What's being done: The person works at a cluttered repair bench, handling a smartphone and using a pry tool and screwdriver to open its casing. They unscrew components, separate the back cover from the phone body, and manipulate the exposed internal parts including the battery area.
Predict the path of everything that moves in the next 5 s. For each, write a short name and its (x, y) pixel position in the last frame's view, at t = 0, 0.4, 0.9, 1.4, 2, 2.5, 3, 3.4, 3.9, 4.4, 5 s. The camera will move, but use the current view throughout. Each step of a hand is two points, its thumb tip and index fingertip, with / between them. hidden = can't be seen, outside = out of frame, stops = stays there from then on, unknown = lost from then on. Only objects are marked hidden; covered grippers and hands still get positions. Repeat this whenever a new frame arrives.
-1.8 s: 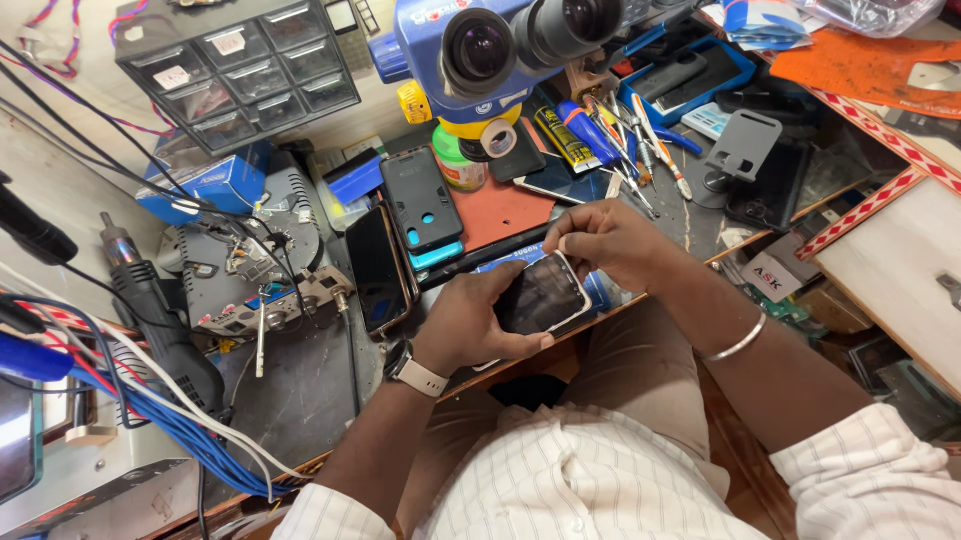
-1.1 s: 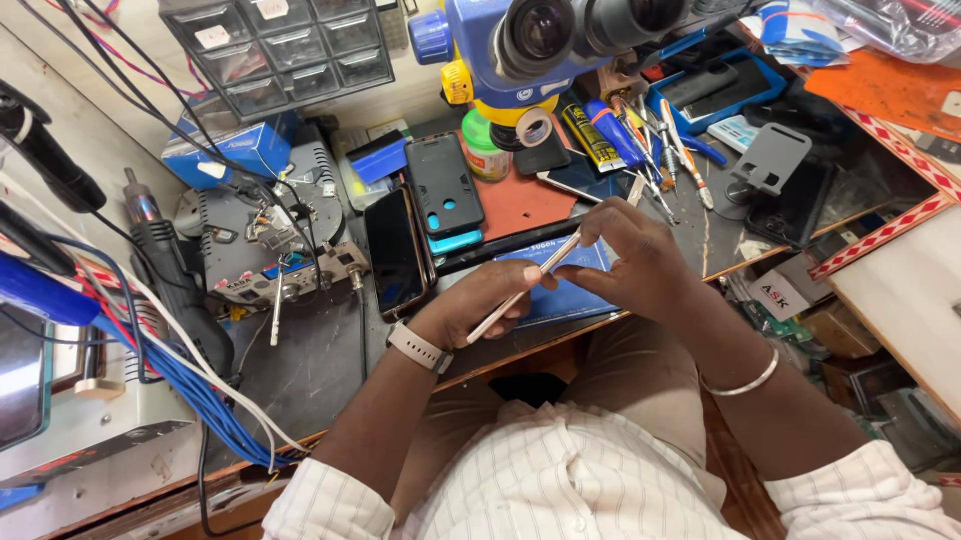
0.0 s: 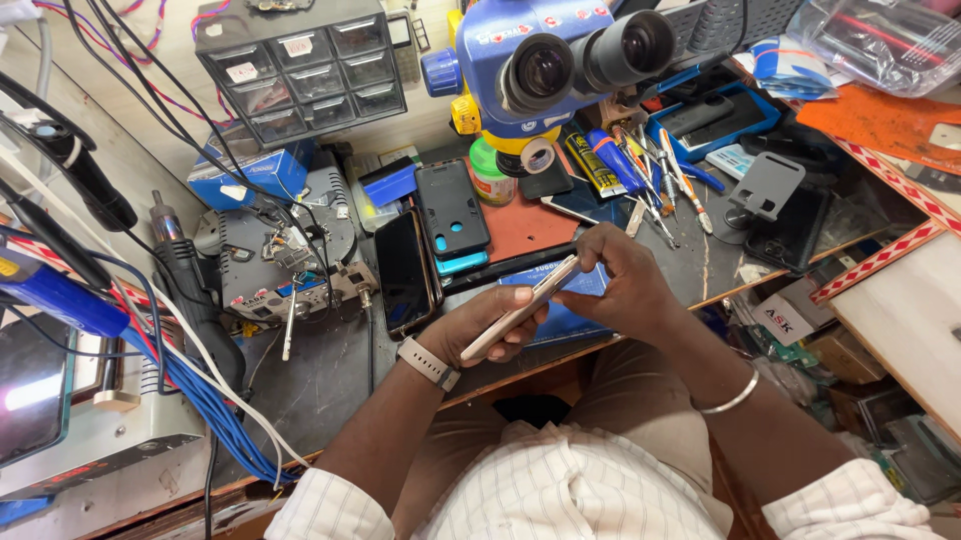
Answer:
rose-gold smartphone: (520, 309) (539, 294) (540, 296) (512, 319) (561, 290) (562, 296) (492, 284) (551, 312) (528, 326) (533, 330) (523, 319)
left hand: (530, 289)/(538, 323) (534, 273)/(541, 304) (535, 267)/(546, 298) (505, 258)/(540, 276) (570, 318)/(574, 297) (570, 317)/(569, 299) (536, 305)/(544, 270) (507, 372)/(547, 290) (551, 340)/(548, 294) (543, 341)/(543, 292) (537, 327)/(540, 284)
right hand: (559, 298)/(591, 267) (558, 299)/(583, 259) (518, 349)/(516, 334) (532, 325)/(540, 318) (582, 294)/(615, 260) (582, 299)/(616, 268) (563, 326)/(581, 294) (608, 285)/(610, 274) (558, 309)/(571, 298) (554, 315)/(571, 300) (677, 218)/(684, 209)

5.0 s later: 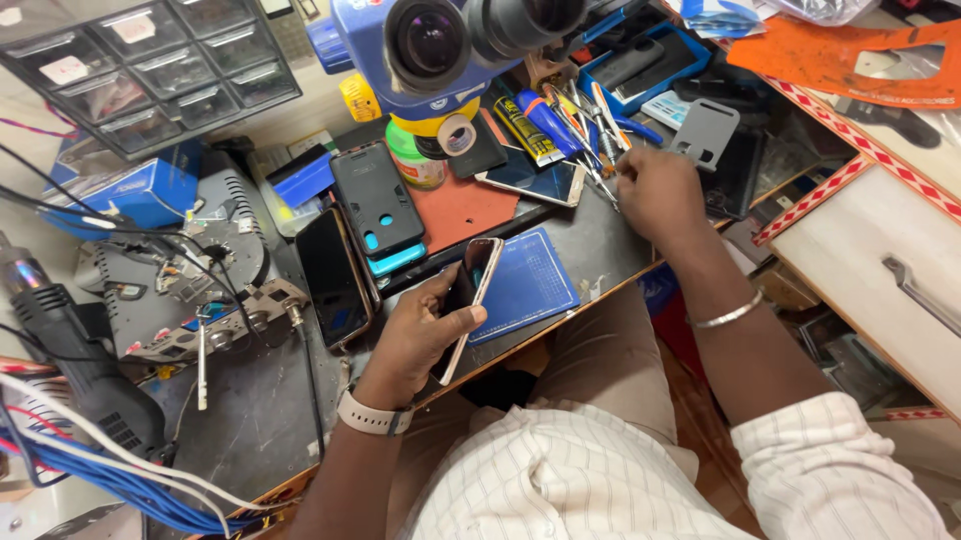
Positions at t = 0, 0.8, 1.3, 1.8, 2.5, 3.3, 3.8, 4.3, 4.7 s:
silver precision screwdriver: (607, 117) (601, 138) (557, 287) (538, 300) (535, 286) (542, 276) (548, 279) (554, 295) (558, 299)
left hand: (485, 316)/(483, 266) (488, 313)/(485, 265) (489, 309)/(480, 268) (495, 308)/(484, 265) (500, 306)/(485, 266) (499, 304)/(481, 266) (503, 306)/(481, 264) (506, 307)/(485, 265) (509, 313)/(484, 271)
right hand: (616, 176)/(622, 166) (592, 147)/(612, 132) (541, 284)/(554, 265) (520, 305)/(532, 287) (516, 291)/(531, 275) (519, 281)/(526, 270) (528, 283)/(535, 271) (534, 297)/(543, 284) (537, 303)/(548, 288)

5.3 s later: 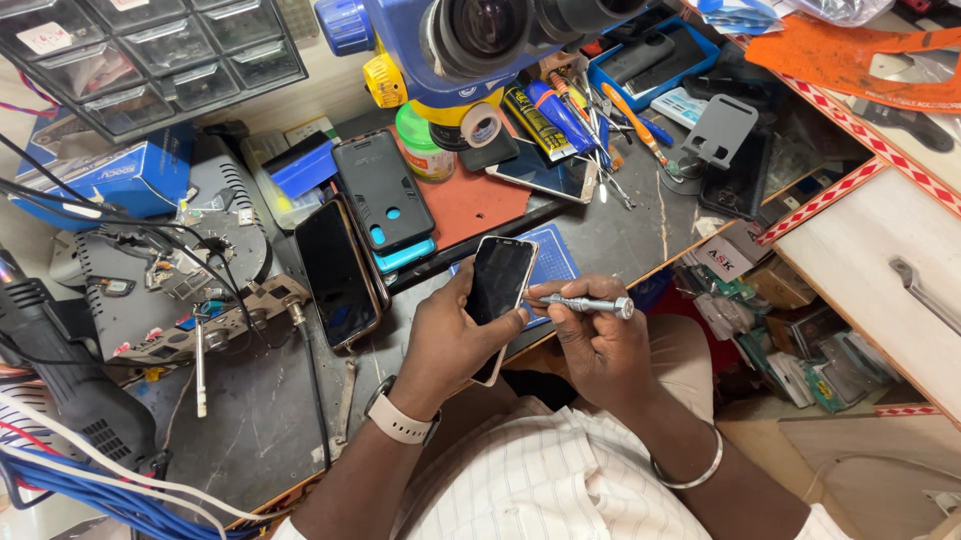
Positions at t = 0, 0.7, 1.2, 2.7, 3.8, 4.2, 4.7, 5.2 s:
silver precision screwdriver: (581, 305) (586, 304) (587, 301) (577, 294) (568, 281) (560, 257) (530, 247) (527, 248)
left hand: (523, 318)/(476, 261) (527, 317)/(497, 266) (526, 316)/(486, 258) (518, 312)/(483, 256) (518, 313)/(486, 256) (517, 318)/(486, 262) stops
right hand: (556, 307)/(566, 293) (560, 308)/(572, 292) (560, 306)/(572, 290) (551, 300)/(562, 282) (542, 289)/(552, 271) (541, 277)/(541, 261) (522, 261)/(523, 252) (519, 272)/(520, 255)

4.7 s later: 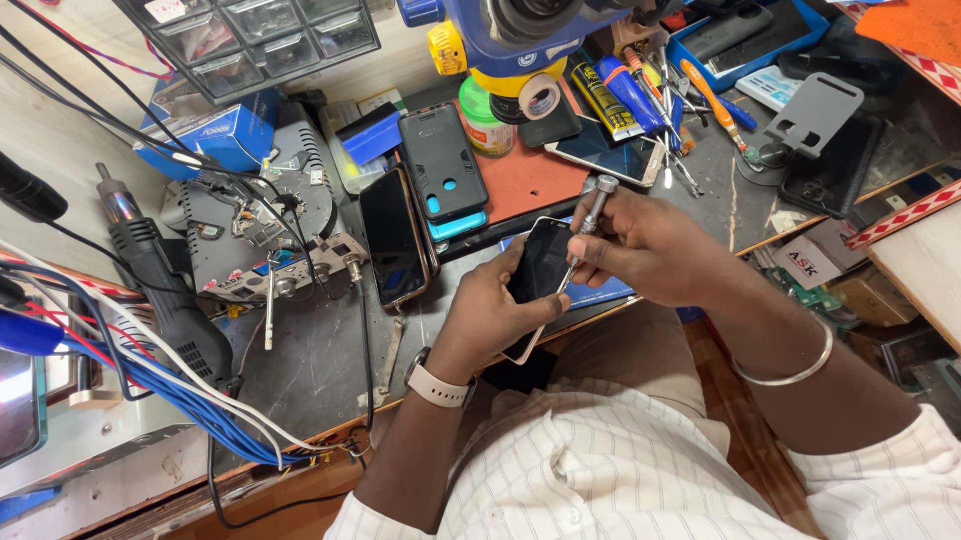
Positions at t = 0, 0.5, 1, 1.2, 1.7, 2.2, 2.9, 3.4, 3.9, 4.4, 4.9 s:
silver precision screwdriver: (587, 228) (583, 228) (579, 221) (579, 220) (591, 240) (608, 245) stops
right hand: (577, 241)/(579, 233) (572, 252)/(576, 235) (568, 245)/(572, 232) (568, 246)/(570, 231) (575, 264)/(581, 248) (583, 264)/(587, 253) stops

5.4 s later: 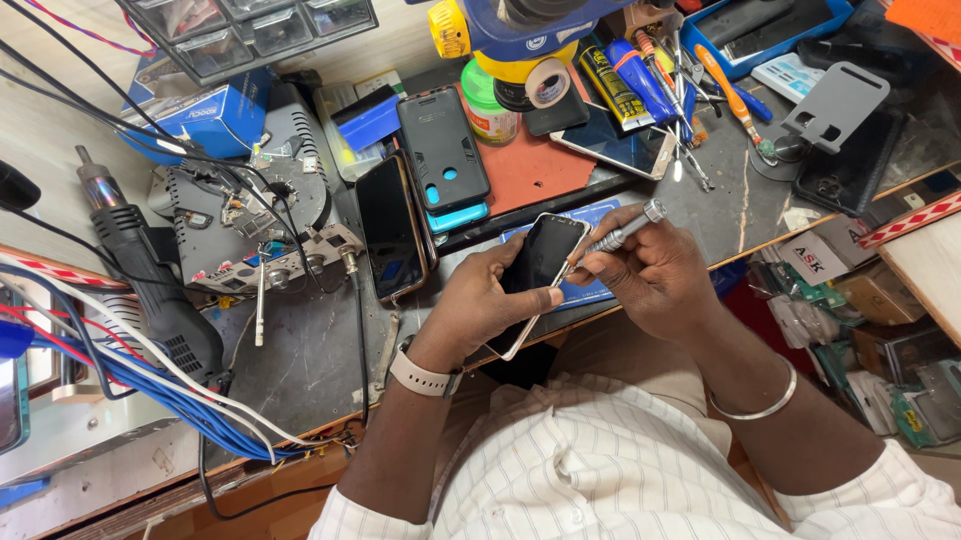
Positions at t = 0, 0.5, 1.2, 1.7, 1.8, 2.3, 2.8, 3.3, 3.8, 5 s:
silver precision screwdriver: (620, 234) (619, 234) (621, 236) (621, 236) (621, 236) (621, 236) (623, 240) (623, 245) (652, 216) (601, 231)
left hand: (560, 299)/(536, 241) (558, 299)/(536, 239) (561, 299)/(536, 238) (559, 301)/(539, 238) (559, 301)/(539, 237) (559, 300)/(539, 237) (559, 300)/(540, 239) (559, 299)/(539, 237) (551, 297)/(538, 234) (535, 281)/(544, 235)
right hand: (591, 260)/(596, 241) (591, 259)/(596, 241) (592, 260)/(597, 242) (593, 261)/(597, 240) (593, 262)/(596, 241) (594, 261)/(599, 239) (598, 263)/(604, 241) (597, 267)/(605, 244) (616, 230)/(627, 206) (603, 237)/(613, 225)

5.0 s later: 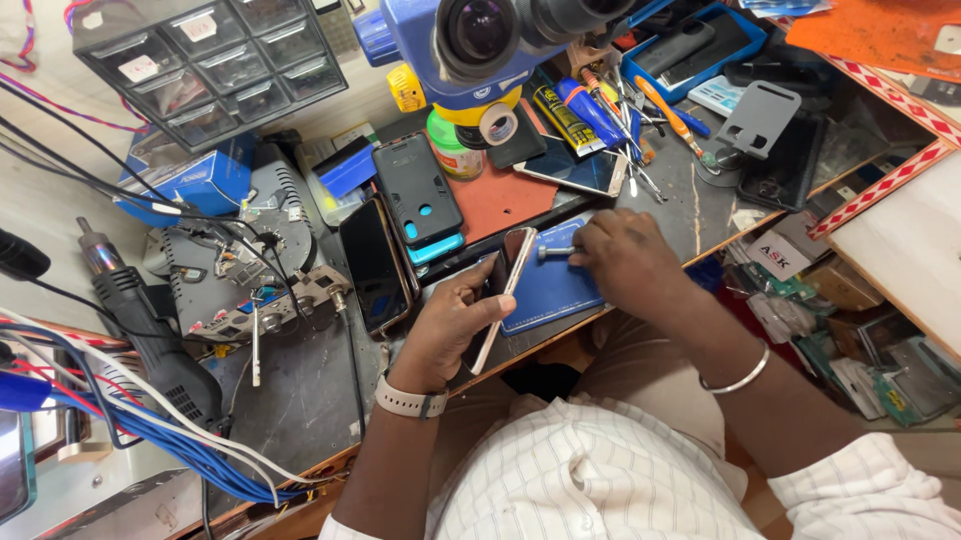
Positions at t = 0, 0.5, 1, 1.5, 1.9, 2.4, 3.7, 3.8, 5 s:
rose-gold smartphone: (502, 299) (484, 298) (473, 296) (476, 289) (482, 289) (478, 287) (481, 293) stops
silver precision screwdriver: (572, 252) (607, 226) (609, 243) (521, 193) (525, 187) (519, 198) (562, 273) (566, 282) (627, 164)
left hand: (512, 303)/(518, 260) (493, 296)/(506, 260) (481, 294)/(491, 254) (485, 289)/(490, 252) (490, 290)/(497, 252) (488, 288)/(495, 253) (488, 294)/(492, 250) (491, 295)/(497, 251) (495, 300)/(492, 253)
right hand: (574, 257)/(582, 245) (604, 241)/(612, 211) (598, 256)/(606, 225) (521, 203)/(519, 194) (529, 204)/(531, 185) (534, 233)/(542, 206) (576, 245)/(582, 221) (571, 250)/(578, 222) (615, 165)/(628, 152)

